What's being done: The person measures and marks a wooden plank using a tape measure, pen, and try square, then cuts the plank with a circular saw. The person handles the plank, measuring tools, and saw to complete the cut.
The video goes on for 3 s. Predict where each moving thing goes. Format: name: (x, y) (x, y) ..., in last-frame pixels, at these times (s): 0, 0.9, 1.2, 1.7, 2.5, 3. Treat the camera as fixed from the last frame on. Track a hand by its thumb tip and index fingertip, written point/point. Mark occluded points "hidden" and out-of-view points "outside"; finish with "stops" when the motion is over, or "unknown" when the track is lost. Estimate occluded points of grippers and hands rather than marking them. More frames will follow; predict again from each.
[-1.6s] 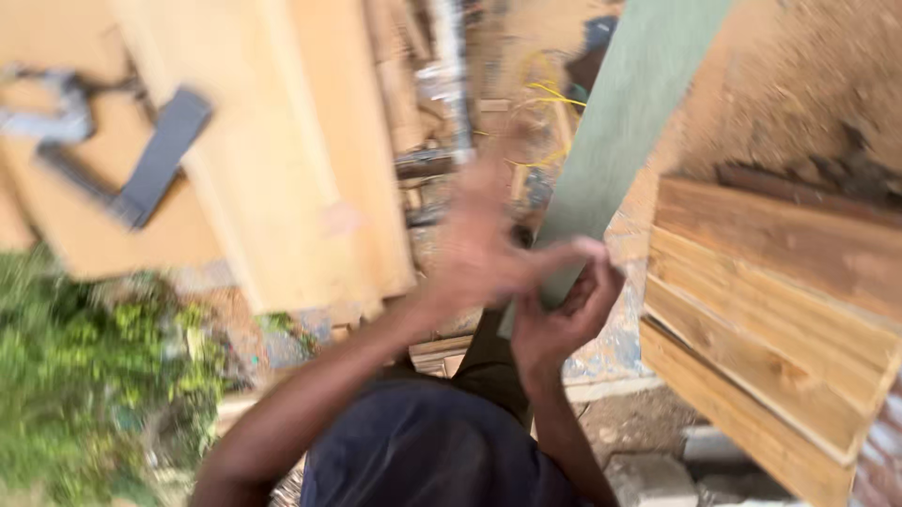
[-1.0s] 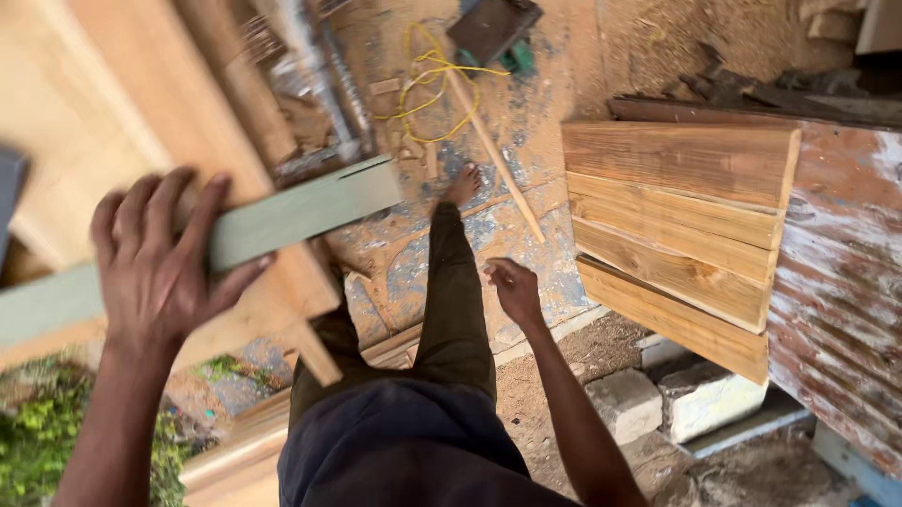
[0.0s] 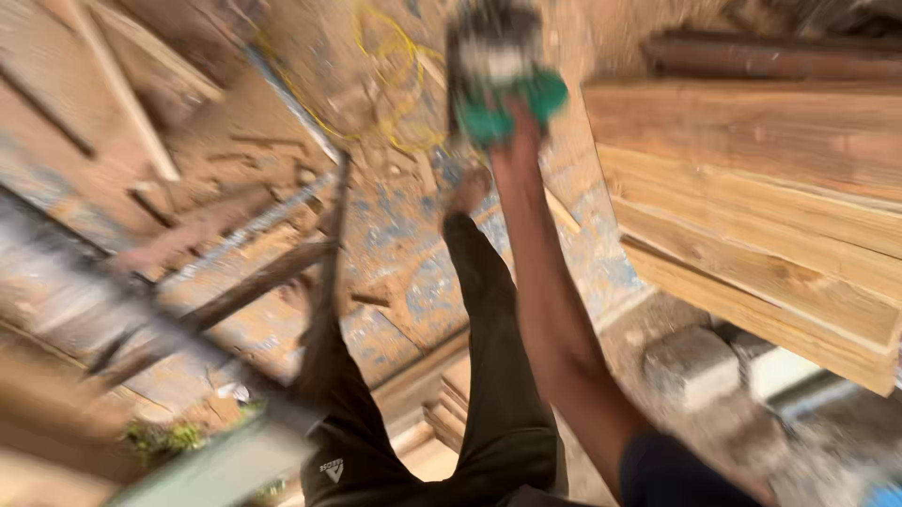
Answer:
long grey-green straightedge strip: (204, 475) outside outside outside outside outside
green circular saw: (500, 77) outside outside outside outside outside
left hand: (191, 424)/(75, 381) outside outside outside outside outside
right hand: (508, 99)/(517, 82) outside outside outside outside outside

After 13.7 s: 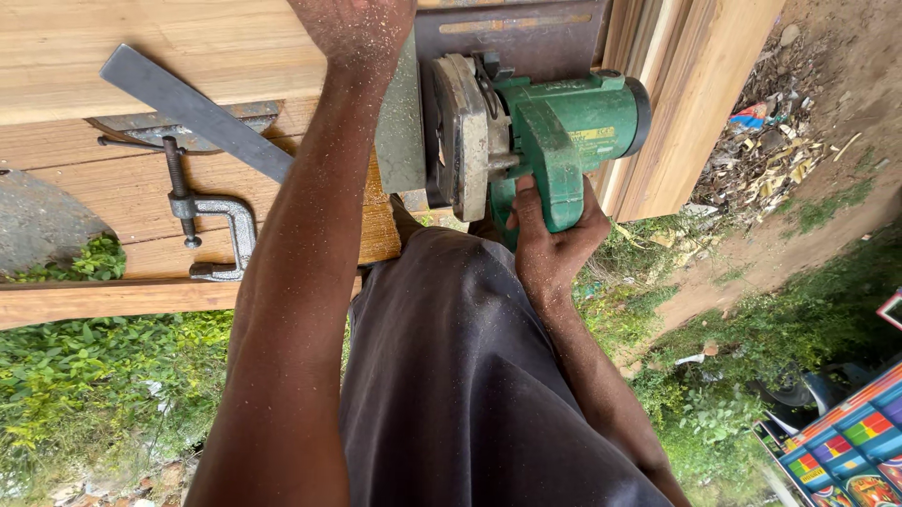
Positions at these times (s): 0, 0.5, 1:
green circular saw: (528, 134) (533, 99) (518, 67)
right hand: (528, 184)/(529, 181) (533, 143)/(532, 149) (542, 110)/(539, 123)

